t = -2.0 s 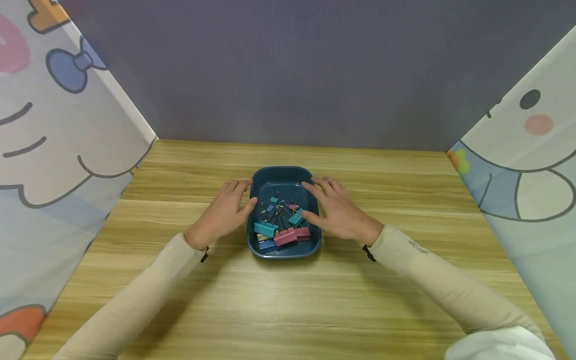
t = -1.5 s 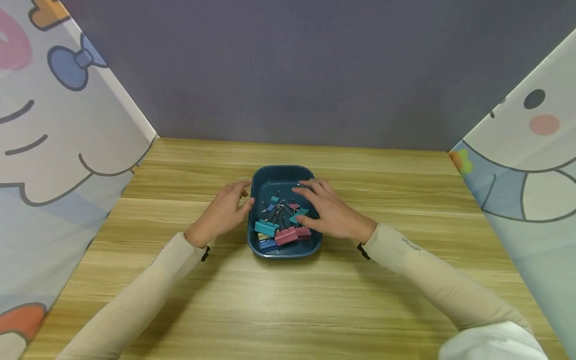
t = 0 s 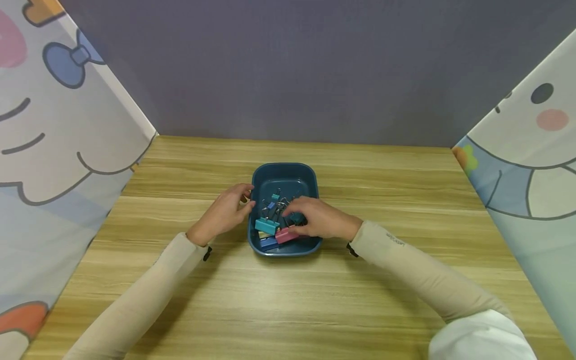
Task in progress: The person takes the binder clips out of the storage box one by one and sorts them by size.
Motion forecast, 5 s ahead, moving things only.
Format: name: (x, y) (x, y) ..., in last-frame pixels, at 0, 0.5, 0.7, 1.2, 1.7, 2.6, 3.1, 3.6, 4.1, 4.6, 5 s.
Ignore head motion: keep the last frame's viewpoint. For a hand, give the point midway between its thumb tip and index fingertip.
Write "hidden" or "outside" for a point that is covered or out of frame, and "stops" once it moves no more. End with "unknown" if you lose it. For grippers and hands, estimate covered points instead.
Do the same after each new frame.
large pink binder clip: (287, 235) (286, 234) (286, 234) (287, 234) (287, 234) (292, 227) (295, 216) (299, 210) (306, 204) (313, 198) (320, 195)
right hand: (285, 227) (288, 235) (289, 237) (290, 239) (292, 240) (297, 231) (300, 221) (305, 215) (312, 209) (321, 203) (326, 201)

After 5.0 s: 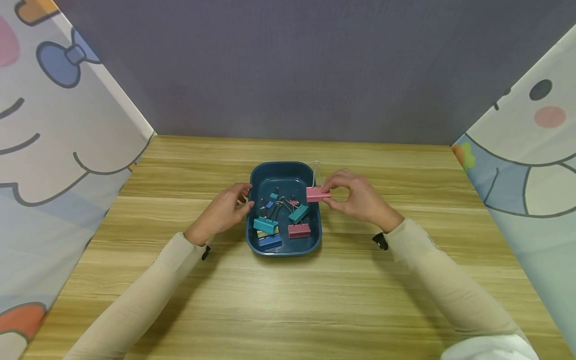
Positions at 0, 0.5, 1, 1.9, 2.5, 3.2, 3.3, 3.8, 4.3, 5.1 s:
large pink binder clip: (318, 194) (324, 191) (333, 189) (332, 197) stops
right hand: (324, 200) (330, 198) (339, 195) (339, 200) (338, 200) (337, 202) (337, 202) (338, 202) (337, 198) (321, 197)

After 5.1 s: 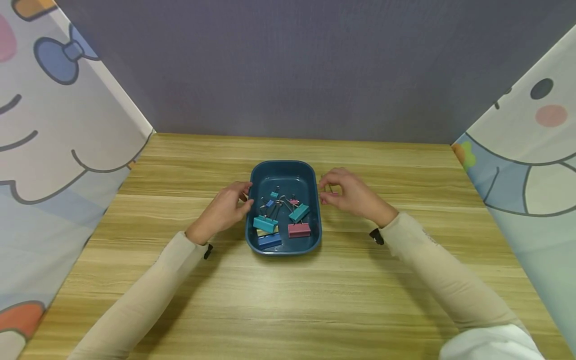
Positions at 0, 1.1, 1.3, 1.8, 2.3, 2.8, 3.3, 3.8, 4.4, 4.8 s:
large turquoise binder clip: (265, 224) (265, 224) (265, 224) (265, 224) (265, 224) (264, 224) (264, 224) (265, 225) (269, 218) (275, 213)
right hand: (321, 196) (287, 208) (284, 212) (273, 224) (267, 228) (266, 230) (265, 230) (266, 230) (272, 224) (280, 219)

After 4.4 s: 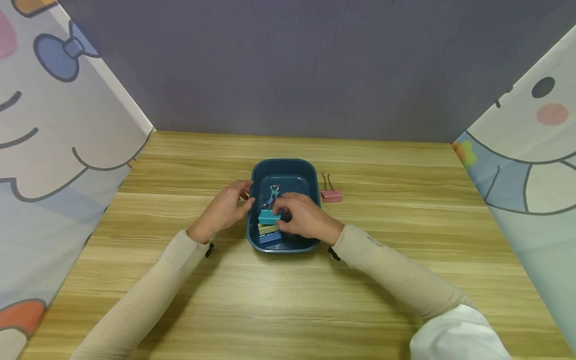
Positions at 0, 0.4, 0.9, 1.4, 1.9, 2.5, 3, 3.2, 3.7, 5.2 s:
large turquoise binder clip: (270, 216) (276, 211) (289, 205) (299, 199) (313, 190) (326, 187) (332, 187) (336, 186) (342, 185) (353, 193)
right hand: (274, 223) (282, 217) (294, 211) (305, 204) (322, 196) (335, 192) (341, 191) (344, 191) (350, 189) (362, 195)

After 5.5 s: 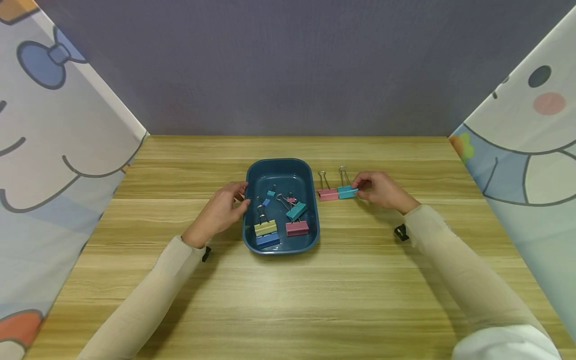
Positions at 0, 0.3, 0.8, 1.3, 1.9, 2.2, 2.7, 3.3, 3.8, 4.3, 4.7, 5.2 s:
right hand: (357, 194) (353, 195) (352, 196) (351, 196) (352, 198) (352, 198) (345, 196) (335, 198) (320, 204) (310, 208) (306, 212) (306, 215)

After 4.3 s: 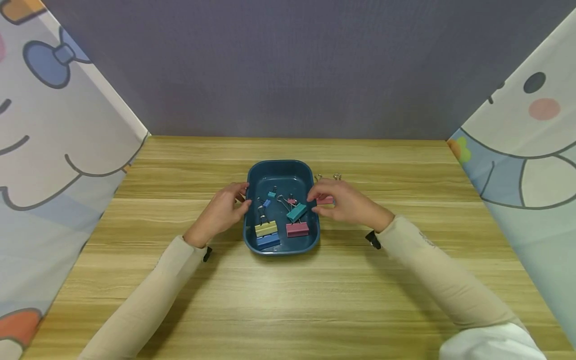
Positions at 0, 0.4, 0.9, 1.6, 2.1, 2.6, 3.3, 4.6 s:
right hand: (311, 209) (307, 213) (307, 216) (309, 216) (311, 217) (299, 221) (279, 223) (264, 234)

